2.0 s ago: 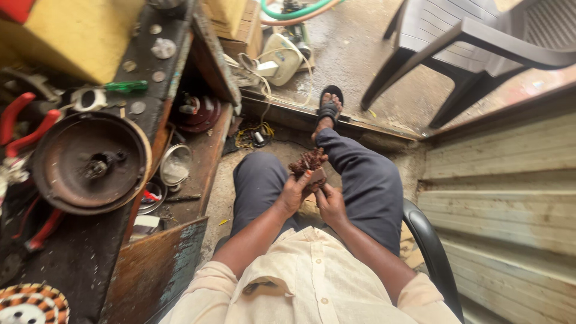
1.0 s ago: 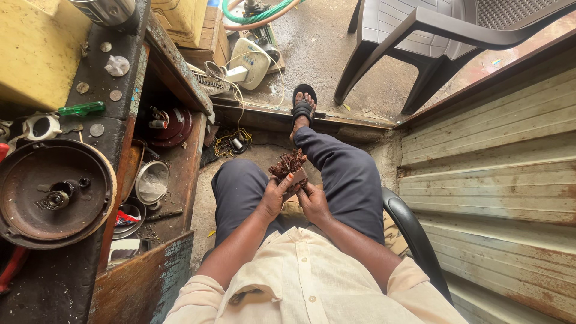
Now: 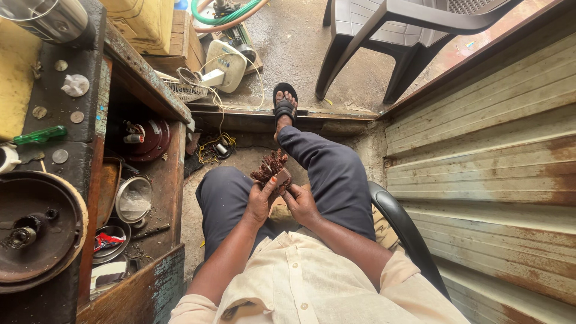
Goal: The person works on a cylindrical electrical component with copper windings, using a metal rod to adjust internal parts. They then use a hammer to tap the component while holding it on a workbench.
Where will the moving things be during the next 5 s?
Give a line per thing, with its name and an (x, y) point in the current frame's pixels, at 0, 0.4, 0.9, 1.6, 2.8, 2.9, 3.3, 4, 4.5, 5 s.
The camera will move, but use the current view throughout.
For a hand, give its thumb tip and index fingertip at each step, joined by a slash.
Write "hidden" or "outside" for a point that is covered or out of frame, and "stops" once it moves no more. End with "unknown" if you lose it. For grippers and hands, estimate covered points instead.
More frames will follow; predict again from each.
motor stator with frayed copper windings: (273, 172) (274, 172) (272, 172) (272, 173) (277, 167) (278, 167) (276, 163) (274, 166) (276, 164) (274, 158)
left hand: (274, 178)/(279, 175) (276, 179)/(281, 175) (273, 177)/(280, 174) (273, 177)/(279, 174) (280, 175)/(284, 170) (278, 175)/(284, 169) (278, 170)/(284, 167) (277, 167)/(282, 163) (277, 167)/(283, 164) (275, 161)/(279, 157)
right hand: (280, 190)/(279, 194) (282, 190)/(280, 192) (281, 191)/(279, 191) (281, 190)/(280, 193) (287, 185)/(286, 187) (289, 185)/(287, 191) (287, 181)/(287, 184) (292, 183)/(286, 192) (292, 181)/(284, 191) (283, 181)/(289, 175)

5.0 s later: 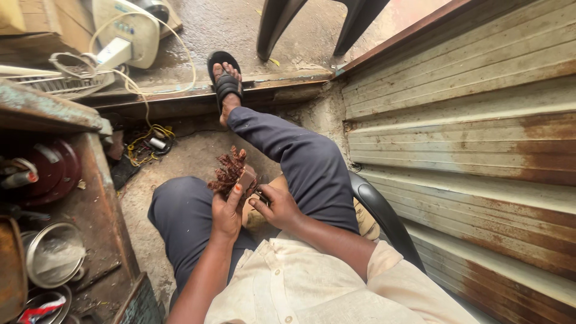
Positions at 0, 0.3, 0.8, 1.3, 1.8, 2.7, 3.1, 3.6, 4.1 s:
motor stator with frayed copper windings: (235, 177) (235, 173) (234, 172) (237, 173) (235, 173) (234, 173) (236, 173) (234, 173) (231, 193)
left hand: (238, 185)/(241, 174) (238, 183)/(241, 174) (238, 181)/(239, 171) (242, 184)/(244, 174) (241, 183)/(242, 175) (238, 182)/(238, 173) (241, 182)/(239, 173) (238, 182)/(239, 172) (239, 201)/(238, 184)
right hand: (252, 202)/(256, 190) (252, 195)/(257, 188) (257, 186)/(254, 184) (253, 196)/(259, 185) (256, 186)/(251, 197) (249, 197)/(258, 188) (249, 192)/(261, 193) (257, 185)/(252, 196) (251, 216)/(254, 201)

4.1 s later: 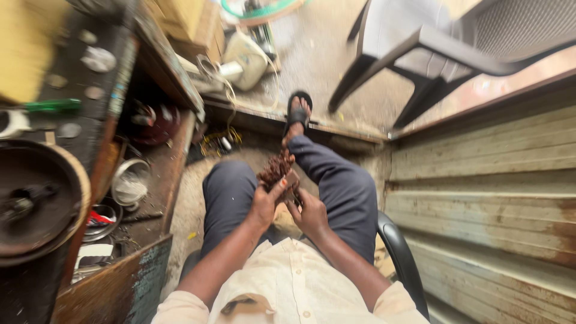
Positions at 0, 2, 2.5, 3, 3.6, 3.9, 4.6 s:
motor stator with frayed copper windings: (280, 176) outside outside outside outside outside outside
left hand: (284, 182)/(287, 172) outside (51, 317)/outside (48, 309)/outside (39, 313)/outside (47, 304)/outside (36, 315)/outside
right hand: (287, 201)/(294, 190) (43, 288)/(60, 299) (23, 307)/(59, 303) (45, 315)/(58, 288) (35, 310)/(45, 285) (44, 305)/(46, 282) (36, 314)/(44, 296)

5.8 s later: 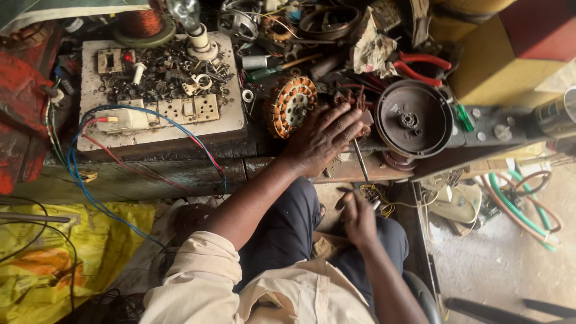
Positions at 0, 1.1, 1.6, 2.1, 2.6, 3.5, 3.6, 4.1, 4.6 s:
motor stator with frayed copper windings: (353, 112) (353, 113) (353, 111) (351, 109) (353, 112) (350, 109) (348, 107) (352, 103) (350, 33)
metal rotor with long shaft: (356, 140) (350, 140) (349, 136) (352, 142) (382, 180) (381, 53) stops
small dark hand tool: (347, 202) (331, 223) (354, 176) (362, 194) (387, 234) (350, 237) (347, 238) (322, 246) (322, 242)
left hand: (348, 148)/(361, 119) (350, 147)/(358, 118) (351, 147)/(358, 117) (347, 147)/(357, 116) (346, 147)/(358, 117) (350, 148)/(359, 113) (352, 142)/(364, 108) (359, 130)/(378, 112) (357, 65)/(384, 42)
right hand: (346, 196)/(339, 191) (339, 213)/(333, 216) (369, 167)/(349, 172) (374, 186)/(360, 191) (408, 224)/(387, 228) (364, 212)/(364, 203) (350, 231)/(348, 225) (328, 241)/(325, 234) (329, 244)/(327, 237)

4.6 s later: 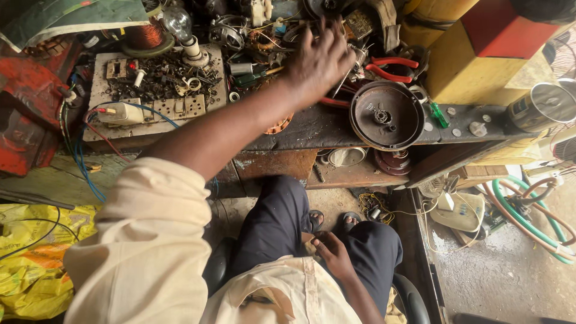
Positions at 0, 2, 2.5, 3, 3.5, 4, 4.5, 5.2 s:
motor stator with frayed copper windings: (322, 40) (261, 65) stops
small dark hand tool: (309, 240) (347, 277) (330, 263) (282, 252) (275, 243) (265, 244) (256, 227) hidden
right hand: (315, 241)/(314, 235) (342, 279)/(343, 265) (325, 268)/(323, 254) (275, 258)/(269, 248) (267, 252)/(260, 241) (258, 253)/(251, 242) (252, 235)/(246, 221) (266, 3)/outside

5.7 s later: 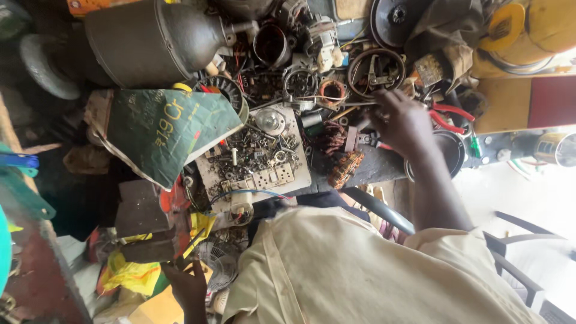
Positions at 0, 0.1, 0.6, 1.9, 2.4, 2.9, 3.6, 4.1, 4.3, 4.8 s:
left hand: (199, 261)/(165, 259) (210, 266)/(179, 261) (236, 273)/(217, 264) (233, 270)/(221, 266) (246, 295)/(235, 296) (248, 292)/(236, 292) (227, 251)/(216, 232) (219, 260)/(208, 241) (219, 261)/(208, 243) (223, 264)/(211, 245)
right hand: (366, 116)/(369, 98) (339, 125)/(343, 103) (322, 121)/(328, 98) (306, 50)/(309, 35) unknown

